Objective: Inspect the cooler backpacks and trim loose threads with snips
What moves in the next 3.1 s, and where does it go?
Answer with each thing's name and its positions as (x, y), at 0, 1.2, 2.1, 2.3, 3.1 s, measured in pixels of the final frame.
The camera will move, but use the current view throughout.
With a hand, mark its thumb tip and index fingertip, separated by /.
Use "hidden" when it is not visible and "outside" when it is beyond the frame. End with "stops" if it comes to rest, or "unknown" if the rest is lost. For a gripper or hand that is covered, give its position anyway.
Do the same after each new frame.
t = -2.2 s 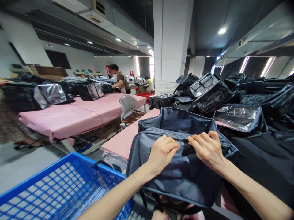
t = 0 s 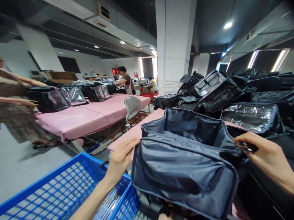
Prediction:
black camouflage cooler backpack: (186, 162) (195, 149) (181, 146) (182, 147) (183, 159)
small thread snips: (246, 147) hidden (176, 92) (142, 125) (151, 201)
left hand: (134, 150)/(141, 142) (151, 107)/(150, 107) (147, 105)/(150, 105) unknown
right hand: (234, 146)/(230, 144) (240, 136)/(237, 138) (174, 95)/(175, 96) (149, 123)/(144, 123) (167, 187)/(160, 181)

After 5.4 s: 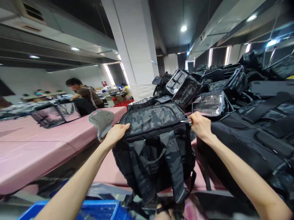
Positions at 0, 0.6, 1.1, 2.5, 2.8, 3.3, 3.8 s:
small thread snips: (187, 121) (198, 120) (195, 118) (181, 149) (179, 151) (176, 151) (177, 156)
right hand: (190, 120)/(188, 119) (194, 124)/(195, 118) (192, 119)/(192, 119) (178, 151)/(177, 146) (174, 150)/(173, 146) (173, 150)/(171, 148) (173, 155)/(170, 151)

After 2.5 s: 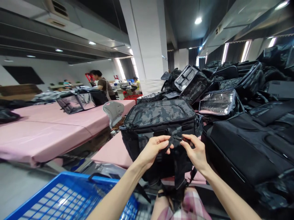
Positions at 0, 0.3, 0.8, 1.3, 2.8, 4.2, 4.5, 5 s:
black camouflage cooler backpack: (162, 141) (160, 142) (160, 141) (159, 142) (155, 141) (156, 141) (157, 141) (169, 138)
small thread snips: (186, 141) (184, 142) (181, 142) (181, 145) (157, 142) (159, 145) (160, 143) (213, 146)
left hand: (171, 141)/(174, 139) (169, 143)/(173, 140) (167, 144)/(171, 145) (169, 144)/(169, 140) (151, 150)/(154, 147) (151, 152)/(152, 149) (152, 151)/(153, 149) (133, 160)/(127, 154)
right hand: (183, 142)/(182, 138) (180, 141)/(179, 137) (178, 141)/(176, 138) (178, 145)/(175, 141) (158, 142)/(157, 140) (157, 145)/(156, 144) (157, 145)/(156, 144) (202, 142)/(205, 138)

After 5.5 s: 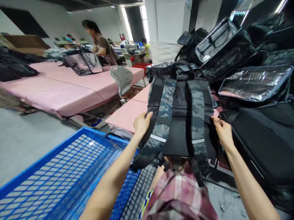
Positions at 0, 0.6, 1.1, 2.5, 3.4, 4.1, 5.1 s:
black camouflage cooler backpack: (180, 119) (180, 120) (181, 121) (183, 122) (181, 122) (181, 123) (182, 125)
small thread snips: (220, 122) (213, 122) (205, 130) (205, 132) (195, 134) (191, 140) (188, 145)
left hand: (151, 113)/(149, 117) (153, 131)/(153, 134) (190, 130)/(191, 130) (192, 131)/(191, 131) (164, 147)/(162, 141) (172, 135)/(173, 138) (160, 140)/(165, 142)
right hand: (214, 119)/(212, 117) (207, 120)/(203, 119) (200, 131)/(202, 124) (199, 131)/(198, 130) (189, 140)/(190, 137) (186, 141)/(185, 141) (188, 145)/(183, 144)

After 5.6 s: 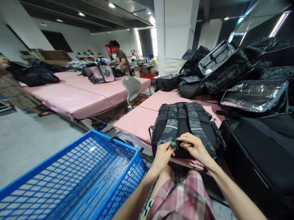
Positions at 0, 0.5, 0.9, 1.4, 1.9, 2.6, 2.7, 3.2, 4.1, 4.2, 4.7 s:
black camouflage cooler backpack: (185, 130) (186, 130) (187, 130) (187, 130) (189, 131) (187, 158) (182, 163) (182, 169) (181, 163) stops
small thread snips: (185, 143) (186, 141) (196, 142) (197, 147) (211, 142) (206, 158) (202, 169) (208, 192) (235, 133) (234, 137) (226, 144)
left hand: (175, 145)/(176, 153) (181, 148)/(182, 149) (183, 145)/(183, 140) (183, 147)/(185, 142) (172, 138)/(168, 126) (167, 206)/(170, 186) unknown
right hand: (179, 145)/(174, 143) (180, 143)/(178, 139) (191, 144)/(190, 137) (191, 146)/(190, 145) (203, 139)/(203, 134) (209, 162)/(200, 152) (208, 169)/(198, 159) (210, 186)/(201, 180) (226, 131)/(222, 135) (226, 135)/(223, 136) (222, 139)/(219, 141)

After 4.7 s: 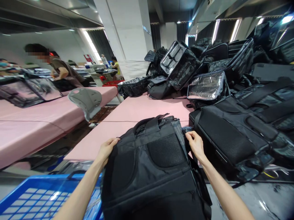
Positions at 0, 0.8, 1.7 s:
black camouflage cooler backpack: (153, 173) (154, 175) (150, 184)
left hand: (119, 140)/(120, 140) (119, 139)/(120, 140) (113, 137)/(115, 138)
right hand: (187, 134)/(186, 136) (183, 132)/(182, 132) (142, 138)/(145, 135)

